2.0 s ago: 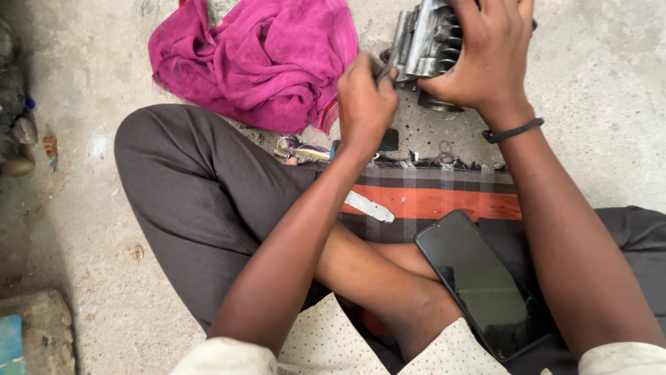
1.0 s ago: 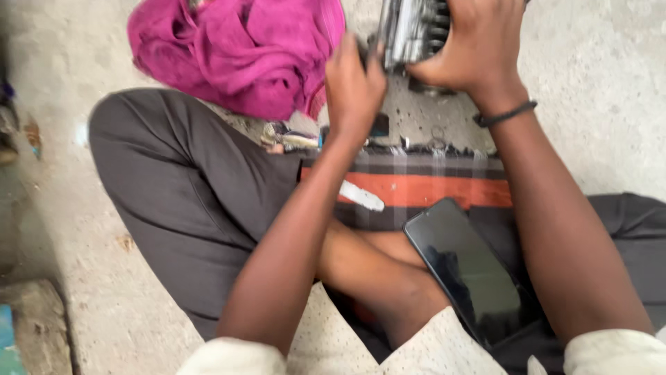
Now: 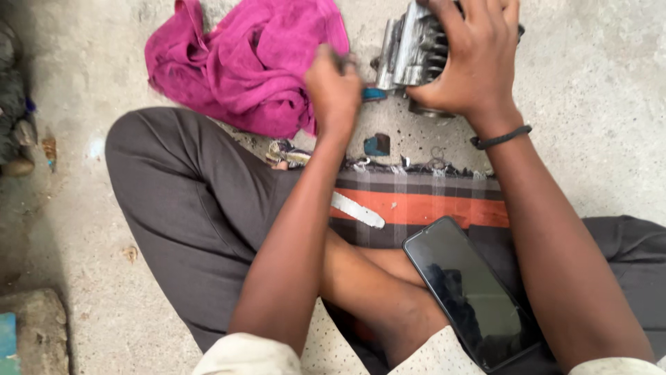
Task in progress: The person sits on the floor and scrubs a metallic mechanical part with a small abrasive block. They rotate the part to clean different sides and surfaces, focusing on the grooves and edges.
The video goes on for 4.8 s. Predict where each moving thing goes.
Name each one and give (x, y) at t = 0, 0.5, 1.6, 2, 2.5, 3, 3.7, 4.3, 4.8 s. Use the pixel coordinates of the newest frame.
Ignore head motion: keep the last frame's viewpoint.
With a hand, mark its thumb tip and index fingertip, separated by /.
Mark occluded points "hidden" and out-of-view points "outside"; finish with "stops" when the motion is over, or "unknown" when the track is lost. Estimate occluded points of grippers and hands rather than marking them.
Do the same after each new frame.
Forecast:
small dark abrasive block: (344, 63) (368, 70) (372, 69) (374, 73) (373, 67) stops
left hand: (349, 59)/(339, 57) (382, 67)/(364, 76) (379, 65)/(364, 68) (376, 80)/(366, 71) (380, 71)/(367, 71) (378, 70)/(364, 65) (378, 65)/(361, 68) (373, 69)/(358, 71) (381, 63)/(366, 70)

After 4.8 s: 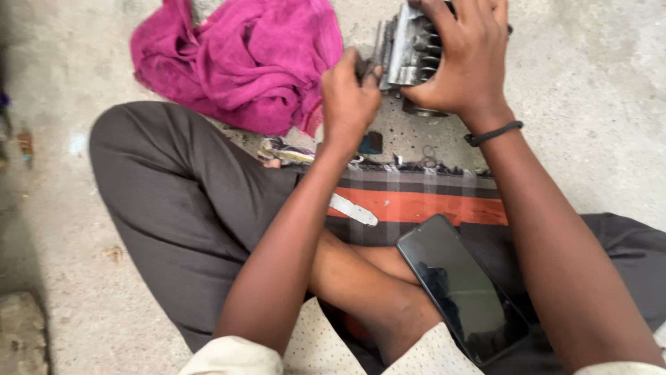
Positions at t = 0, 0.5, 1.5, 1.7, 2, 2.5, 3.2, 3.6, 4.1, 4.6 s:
finned metal engine cylinder head: (420, 48) (423, 42) (426, 42) (420, 45) (420, 44) (428, 52) (433, 58) stops
small dark abrasive block: (365, 69) (366, 72) (368, 65) (372, 36) (378, 31) (357, 13) (385, 59) (367, 42) (378, 44) (385, 64)
left hand: (377, 66)/(361, 71) (376, 72)/(364, 67) (380, 64)/(365, 69) (381, 39)/(367, 38) (381, 30)/(368, 31) (371, 16)/(361, 21) (394, 55)/(388, 62) (380, 44)/(378, 53) (392, 44)/(375, 48) (389, 64)/(382, 64)
right hand: (406, 74)/(421, 12) (401, 67)/(422, 5) (402, 69)/outside (401, 73)/outside (404, 71)/outside (412, 79)/outside (415, 82)/(436, 6) (412, 85)/(436, 14) stops

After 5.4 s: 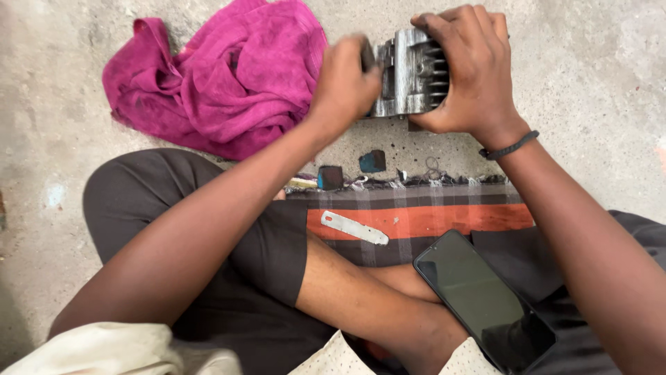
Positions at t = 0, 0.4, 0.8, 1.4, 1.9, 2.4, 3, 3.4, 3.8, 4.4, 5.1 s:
small dark abrasive block: (368, 56) (371, 80) (366, 70) (365, 71) (369, 78) (367, 68) (365, 67) (361, 78) (363, 60) (373, 50) (377, 58)
left hand: (374, 74)/(373, 75) (379, 86)/(372, 86) (379, 79)/(374, 80) (377, 81)/(371, 87) (374, 85)/(370, 88) (376, 78)/(369, 85) (374, 74)/(365, 79) (374, 76)/(362, 84) (372, 66)/(363, 69) (371, 55)/(364, 50) (369, 67)/(366, 59)
right hand: (406, 99)/(422, 30) (409, 95)/(424, 26) (408, 99)/(427, 29) (412, 101)/(426, 32) (409, 95)/(426, 25) (404, 99)/(424, 27) (403, 101)/(419, 28) (399, 91)/(421, 18) (396, 86)/(418, 18) stops

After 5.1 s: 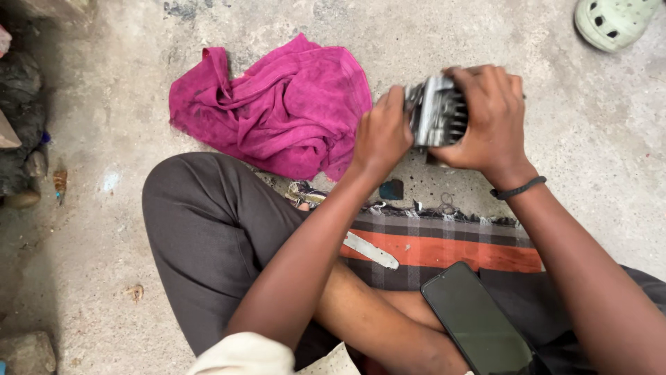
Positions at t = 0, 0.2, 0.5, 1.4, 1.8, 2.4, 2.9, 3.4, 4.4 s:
small dark abrasive block: (408, 104) (399, 95) (400, 80) (397, 105) (397, 106) (397, 86) (398, 104) (409, 88) (369, 78)
left hand: (400, 110)/(398, 104) (402, 97)/(397, 97) (402, 83)/(398, 84) (400, 111)/(396, 106) (401, 105)/(396, 105) (404, 93)/(399, 95) (402, 105)/(401, 106) (407, 91)/(403, 90) (375, 69)/(371, 76)

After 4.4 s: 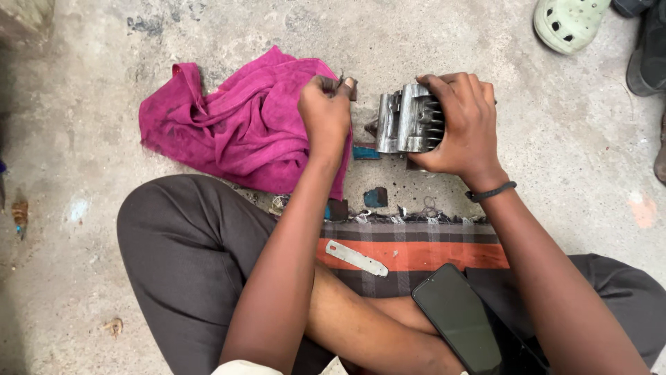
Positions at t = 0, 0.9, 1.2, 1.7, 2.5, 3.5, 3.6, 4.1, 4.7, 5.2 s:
small dark abrasive block: (343, 86) (375, 100) (379, 110) (397, 102) (383, 105) (385, 93) (381, 99) (375, 104) (376, 103) (382, 109)
left hand: (349, 78)/(345, 85) (381, 106)/(379, 100) (379, 114)/(383, 110) (382, 107)/(388, 102) (378, 119)/(386, 114) (378, 105)/(385, 102) (376, 118)/(385, 115) (378, 111)/(375, 104) (377, 115)/(373, 109) (380, 111)/(381, 105)

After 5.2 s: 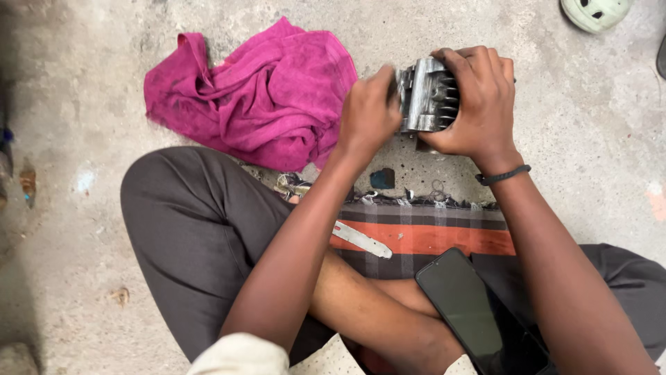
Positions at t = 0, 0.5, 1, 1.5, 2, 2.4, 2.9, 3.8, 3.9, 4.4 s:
small dark abrasive block: (394, 90) (397, 71) (397, 64) (385, 83) (400, 58) (389, 62) (390, 63) (390, 75) stops
left hand: (392, 92)/(394, 85) (389, 76)/(399, 70) (390, 71)/(396, 68) (388, 84)/(390, 82) (394, 59)/(396, 53) (379, 73)/(386, 61) (399, 70)/(402, 57) (392, 77)/(398, 70) (395, 69)/(398, 59) (392, 78)/(398, 71)

